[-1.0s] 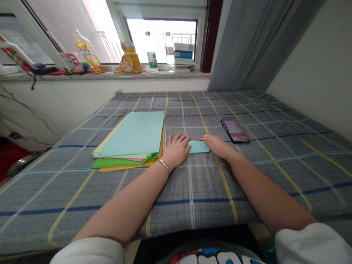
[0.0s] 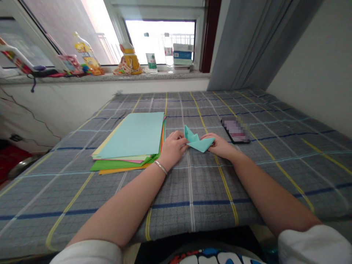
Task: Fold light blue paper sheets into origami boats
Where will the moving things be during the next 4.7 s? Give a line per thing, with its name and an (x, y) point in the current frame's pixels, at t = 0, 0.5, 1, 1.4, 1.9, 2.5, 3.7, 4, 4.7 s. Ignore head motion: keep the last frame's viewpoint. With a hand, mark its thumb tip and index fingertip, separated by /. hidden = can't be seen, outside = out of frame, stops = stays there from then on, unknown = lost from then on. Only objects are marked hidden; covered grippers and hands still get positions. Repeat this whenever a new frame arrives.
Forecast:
light blue origami boat: (198, 142) (196, 134) (196, 133) (195, 133) (197, 144) stops
left hand: (189, 145)/(189, 145) (193, 145)/(193, 144) (191, 141)/(191, 141) (190, 142)/(192, 141) (188, 145)/(192, 147) (179, 145)/(189, 142) (182, 144)/(181, 141) (181, 142)/(176, 143) (188, 143)/(182, 144)
right hand: (205, 147)/(200, 141) (200, 144)/(199, 139) (201, 144)/(200, 138) (202, 143)/(201, 138) (204, 146)/(201, 149) (209, 141)/(200, 137) (211, 142)/(210, 142) (207, 141)/(214, 142) (201, 147)/(204, 141)

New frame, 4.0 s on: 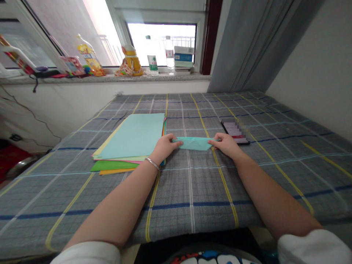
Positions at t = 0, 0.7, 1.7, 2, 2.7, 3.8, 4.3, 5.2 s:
light blue origami boat: (195, 143) (196, 144) (192, 143) (190, 142) (196, 141) (195, 139) (193, 139) (211, 122)
left hand: (182, 143)/(176, 144) (189, 144)/(182, 145) (182, 141)/(179, 143) (175, 139)/(179, 138) (184, 140)/(183, 141) (183, 140)/(182, 140) (179, 145)/(182, 135) (179, 143)/(182, 133)
right hand: (208, 142)/(214, 144) (201, 148)/(205, 143) (202, 144)/(204, 145) (202, 144)/(206, 145) (207, 141)/(206, 142) (206, 145)/(201, 133) (205, 151)/(200, 145) (217, 132)/(219, 130)

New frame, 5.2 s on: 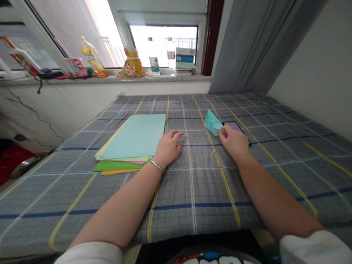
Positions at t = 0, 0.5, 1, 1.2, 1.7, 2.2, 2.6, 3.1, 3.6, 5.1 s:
light blue paper sheet: (138, 136) (138, 136) (138, 136) (138, 136) (138, 136) (138, 136) (137, 134) (139, 133) (140, 133) (152, 134)
left hand: (180, 144)/(183, 133) (180, 145)/(183, 137) (180, 146)/(184, 137) (181, 145)/(184, 138) (166, 140)/(160, 137) (157, 157)/(161, 143) (158, 149)/(161, 149) (160, 146)/(158, 148) (163, 154)/(160, 154) (179, 140)/(174, 144)
right hand: (219, 133)/(221, 131) (222, 128)/(224, 125) (219, 129)/(229, 117) (220, 129)/(231, 116) (205, 144)/(204, 139) (203, 148)/(201, 144) (203, 148)/(201, 144) (203, 148)/(201, 145) (203, 148)/(201, 145) (186, 144)/(184, 142)

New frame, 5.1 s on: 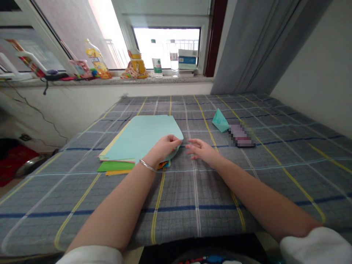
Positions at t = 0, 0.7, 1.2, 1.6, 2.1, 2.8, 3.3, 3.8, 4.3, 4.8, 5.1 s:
light blue paper sheet: (156, 135) (166, 138) (166, 138) (164, 139) (160, 138) (151, 137) (148, 138) (149, 136) (144, 136) stops
light blue paper sheet: hidden hidden hidden hidden (188, 149) (178, 129) (201, 144) (204, 143) (201, 147) stops
left hand: (182, 141)/(178, 145) (192, 149)/(189, 150) (192, 147)/(188, 150) (189, 151)/(190, 141) (183, 144)/(181, 145) (187, 143)/(187, 142) (177, 142)/(173, 134) (178, 146)/(174, 136) (175, 144)/(172, 145) (179, 150)/(183, 143) (177, 149)/(182, 144)
right hand: (189, 145)/(188, 143) (193, 146)/(191, 149) (192, 147)/(190, 151) (189, 151)/(192, 151) (187, 150)/(186, 142) (189, 143)/(188, 145) (224, 152)/(224, 153) (221, 146)/(224, 146) (219, 150)/(219, 145) (227, 150)/(218, 142) (224, 154)/(217, 148)

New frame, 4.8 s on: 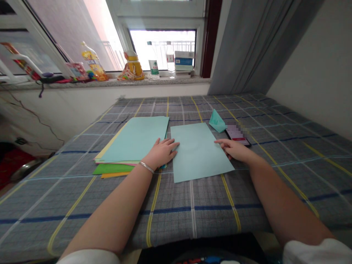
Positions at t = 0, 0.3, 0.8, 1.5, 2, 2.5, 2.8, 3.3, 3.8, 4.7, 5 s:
left hand: (176, 151)/(180, 144) (173, 150)/(179, 145) (172, 140)/(177, 142) (178, 150)/(176, 139) (173, 149)/(174, 139) (177, 150)/(175, 142) (178, 149)/(171, 135) (178, 141)/(176, 135) (174, 136)/(174, 129) (174, 138)/(176, 132) (175, 138)/(176, 132)
right hand: (223, 150)/(214, 142) (220, 155)/(214, 148) (215, 149)/(214, 150) (215, 148)/(217, 151) (215, 144)/(218, 146) (213, 142)/(215, 139) (214, 140)/(216, 143) (216, 138)/(218, 139) (215, 138)/(217, 130) (218, 136)/(218, 130) (219, 135)/(218, 129)

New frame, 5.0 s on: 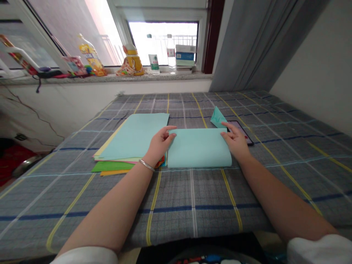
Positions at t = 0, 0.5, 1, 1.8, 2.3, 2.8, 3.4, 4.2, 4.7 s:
left hand: (175, 135)/(176, 129) (176, 136)/(176, 131) (175, 139)/(175, 135) (174, 139)/(176, 137) (179, 139)/(182, 139) (189, 146)/(183, 142) (194, 151)/(187, 138) (202, 158)/(197, 142) (203, 158)/(198, 142)
right hand: (221, 133)/(220, 126) (220, 134)/(220, 130) (214, 137)/(213, 134) (210, 136)/(209, 134) stops

